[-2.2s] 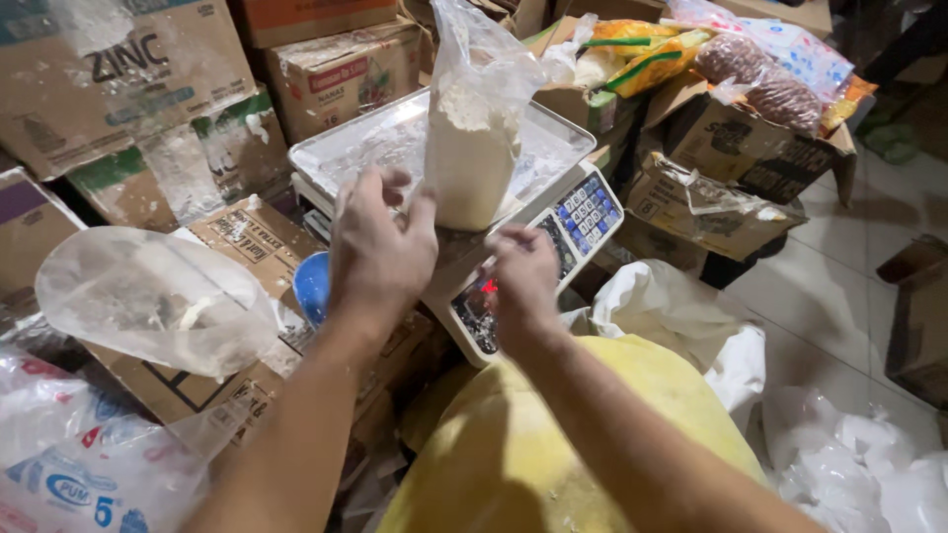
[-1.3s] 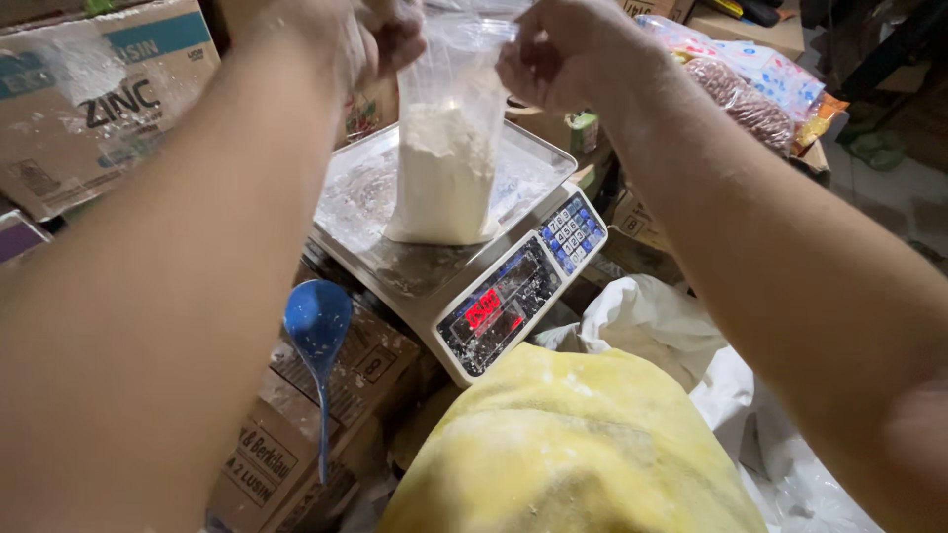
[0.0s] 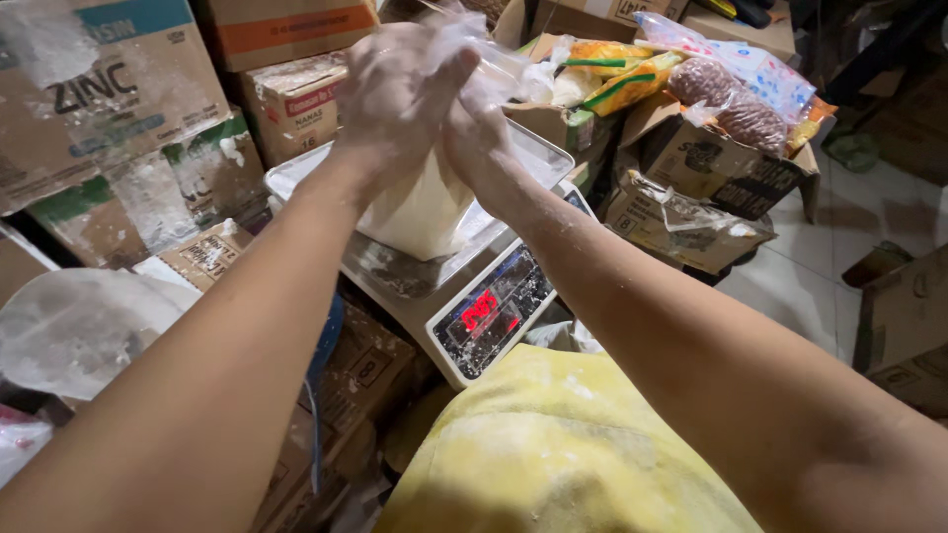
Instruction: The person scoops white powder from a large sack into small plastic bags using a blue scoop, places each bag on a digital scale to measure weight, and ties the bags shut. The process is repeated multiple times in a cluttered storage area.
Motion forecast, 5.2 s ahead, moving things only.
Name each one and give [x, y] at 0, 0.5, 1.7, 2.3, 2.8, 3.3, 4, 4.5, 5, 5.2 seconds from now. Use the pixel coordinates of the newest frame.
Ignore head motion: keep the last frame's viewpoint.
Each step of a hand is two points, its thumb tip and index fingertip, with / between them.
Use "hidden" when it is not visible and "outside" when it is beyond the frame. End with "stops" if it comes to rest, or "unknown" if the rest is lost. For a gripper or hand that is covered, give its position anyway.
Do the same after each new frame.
clear plastic bag of white powder: [419, 204] [428, 215] [424, 216] [404, 223] [415, 215] [419, 216] [611, 166] [606, 142] [544, 303] [518, 342]
left hand: [470, 71]/[448, 47] [470, 166]/[472, 145] [448, 167]/[435, 109] [436, 135]/[438, 136] [457, 142]/[452, 157] [454, 160]/[448, 178] [550, 81]/[548, 92] [546, 113]/[554, 106] [569, 215]/[579, 203] [568, 258]/[568, 253]
right hand: [444, 97]/[439, 92] [403, 20]/[411, 16] [438, 58]/[408, 50] [448, 138]/[382, 52] [474, 133]/[449, 95] [496, 161]/[510, 168] [556, 148]/[543, 113] [541, 129]/[525, 160] [609, 196]/[587, 217] [590, 231]/[570, 246]

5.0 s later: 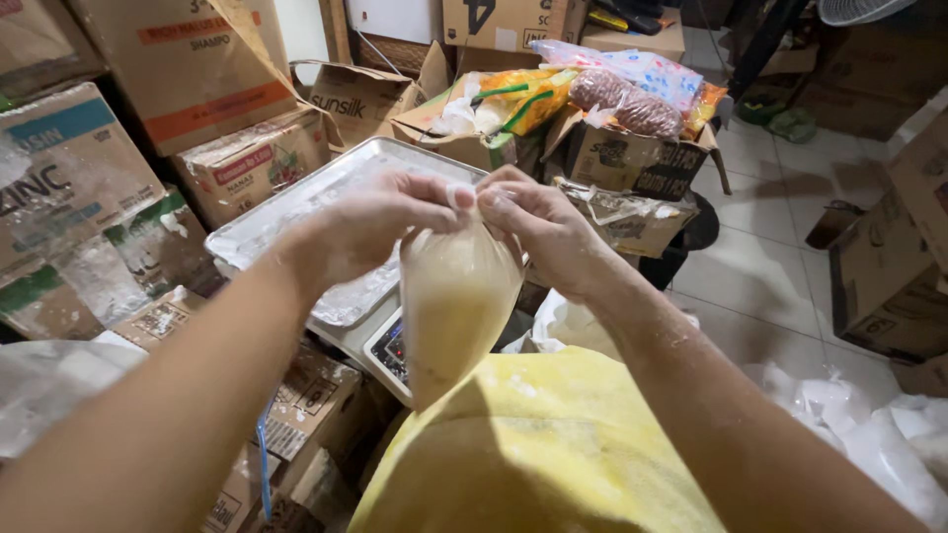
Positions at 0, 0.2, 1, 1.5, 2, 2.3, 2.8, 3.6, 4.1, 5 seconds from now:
clear plastic bag of white powder: [456, 303] [447, 345] [470, 381] [440, 377] [438, 380] [441, 375] [451, 359] [448, 359] [448, 360] [455, 369]
left hand: [457, 223]/[466, 210] [471, 260]/[470, 256] [437, 289]/[448, 270] [412, 283]/[389, 266] [410, 279]/[363, 266] [410, 284]/[361, 260] [428, 295]/[426, 282] [421, 303]/[429, 295] [418, 289]/[423, 286] [429, 280]/[427, 280]
right hand: [486, 199]/[476, 221] [490, 234]/[475, 250] [443, 291]/[441, 272] [431, 287]/[434, 272] [421, 278]/[466, 230] [423, 281]/[470, 236] [455, 284]/[485, 231] [452, 308]/[435, 285] [446, 306]/[436, 286] [447, 296]/[456, 298]

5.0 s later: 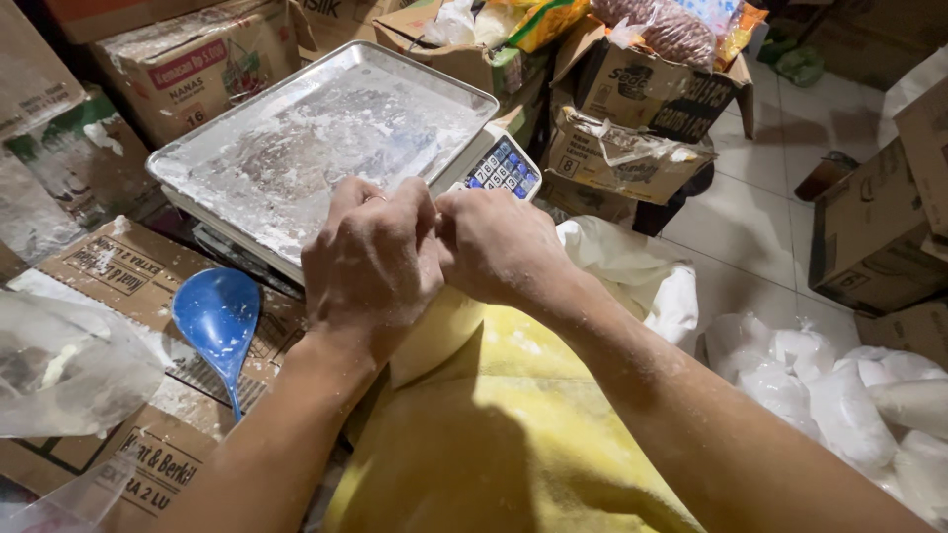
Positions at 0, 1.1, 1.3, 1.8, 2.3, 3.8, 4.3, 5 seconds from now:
clear plastic bag of white powder: [440, 323] [443, 310] [446, 309] [437, 337] [388, 305] [934, 451] stops
left hand: [423, 227]/[421, 227] [452, 229]/[468, 244] [459, 229]/[465, 239] [456, 223]/[463, 215] [519, 217]/[522, 234] [870, 494]/[839, 471] [860, 475]/[835, 462] [746, 410]/[751, 382]
right hand: [440, 246]/[450, 249] [470, 194]/[484, 220] [476, 188]/[496, 218] [422, 238]/[434, 223] [475, 220]/[477, 209] outside [891, 499]/[876, 496] [859, 447]/[847, 446]

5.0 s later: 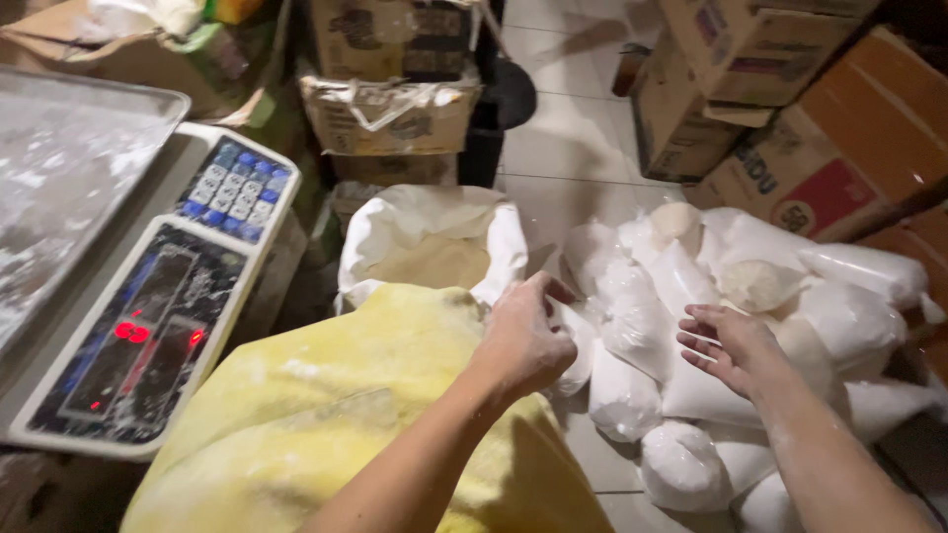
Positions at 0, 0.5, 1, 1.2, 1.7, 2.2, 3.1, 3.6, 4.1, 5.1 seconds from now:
empty clear plastic bag: hidden hidden hidden hidden hidden outside [287, 445] [329, 410] [290, 411] [230, 436]
left hand: [560, 334]/[564, 302] [419, 344]/[413, 294] [135, 439]/[110, 378] outside outside outside outside [137, 522]/[163, 509] [138, 472]/[148, 474] [208, 439]/[190, 466]
right hand: [696, 311]/[690, 313] [592, 266]/[586, 265] [253, 298]/[253, 301] outside/[5, 526] outside outside [409, 297]/[414, 316] [467, 288]/[473, 306] [309, 315]/[328, 280] [199, 425]/[237, 376]

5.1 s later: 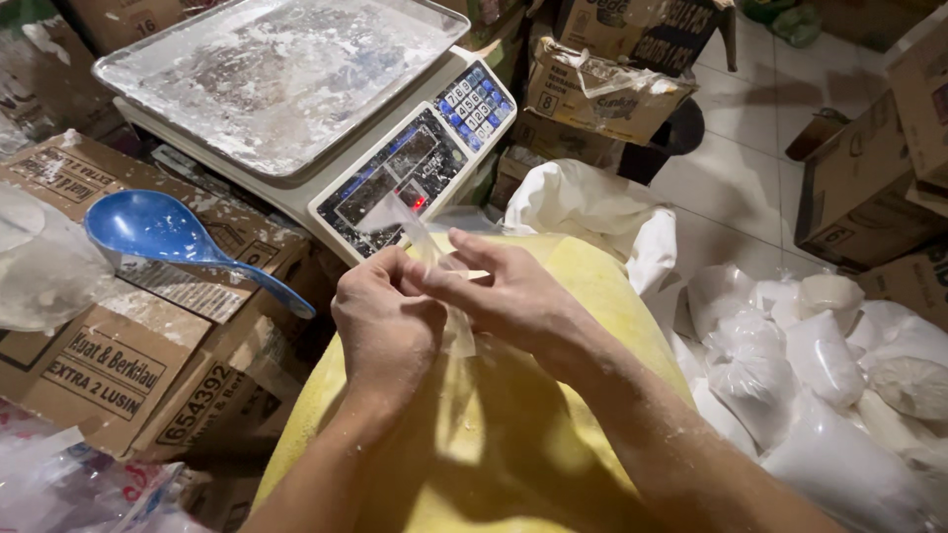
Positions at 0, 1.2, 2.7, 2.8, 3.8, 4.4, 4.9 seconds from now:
empty clear plastic bag: [444, 289] [477, 234] hidden hidden [490, 210] [541, 167] [541, 171]
large translucent plastic scoop: [41, 262] [41, 262] [10, 248] [26, 242] [451, 69] [648, 165] [625, 217]
left hand: [432, 282]/[419, 295] [443, 219]/[419, 224] [469, 272]/[467, 253] [467, 271]/[466, 250] [484, 201]/[488, 172] [511, 172]/[516, 132] [516, 171]/[514, 142]
right hand: [437, 266]/[448, 249] [591, 157]/[556, 145] [6, 227]/[100, 227] [30, 235]/[98, 237] [483, 102]/[459, 116] [681, 163]/[650, 189] [640, 202]/[688, 196]

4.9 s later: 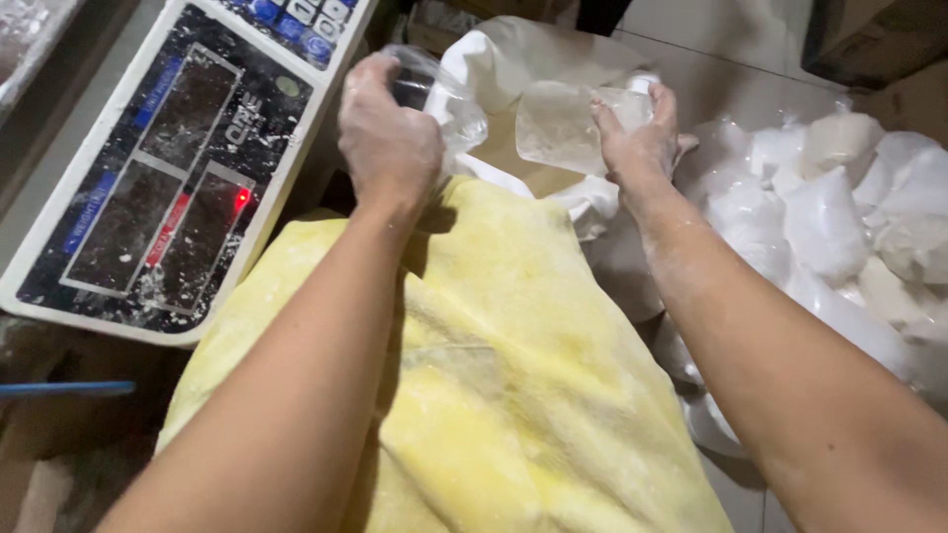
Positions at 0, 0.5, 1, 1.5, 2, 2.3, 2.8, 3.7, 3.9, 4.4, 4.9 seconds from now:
empty clear plastic bag: [440, 104] [427, 117] [347, 141] [347, 144] [333, 149] [339, 154] [335, 151] [457, 149] [476, 145] [552, 130] [563, 133]
large translucent plastic scoop: [575, 126] [520, 161] hidden hidden hidden hidden hidden [553, 117] [579, 75] [672, 6] outside
left hand: [403, 112]/[392, 63] [427, 111]/[393, 95] [425, 128]/[398, 106] [436, 125]/[407, 106] [429, 136]/[399, 109] [443, 135]/[413, 118] [432, 138]/[413, 118] [442, 118]/[429, 111] [491, 84]/[490, 94] [603, 25]/[612, 36] [606, 10]/[612, 9]
right hand: [590, 111]/[653, 88] [504, 173]/[576, 126] [523, 176]/[563, 118] [498, 213]/[519, 210] [505, 208]/[500, 216] [497, 226]/[491, 231] [483, 228]/[476, 227] [602, 108]/[584, 96] [635, 57]/[620, 46] outside outside

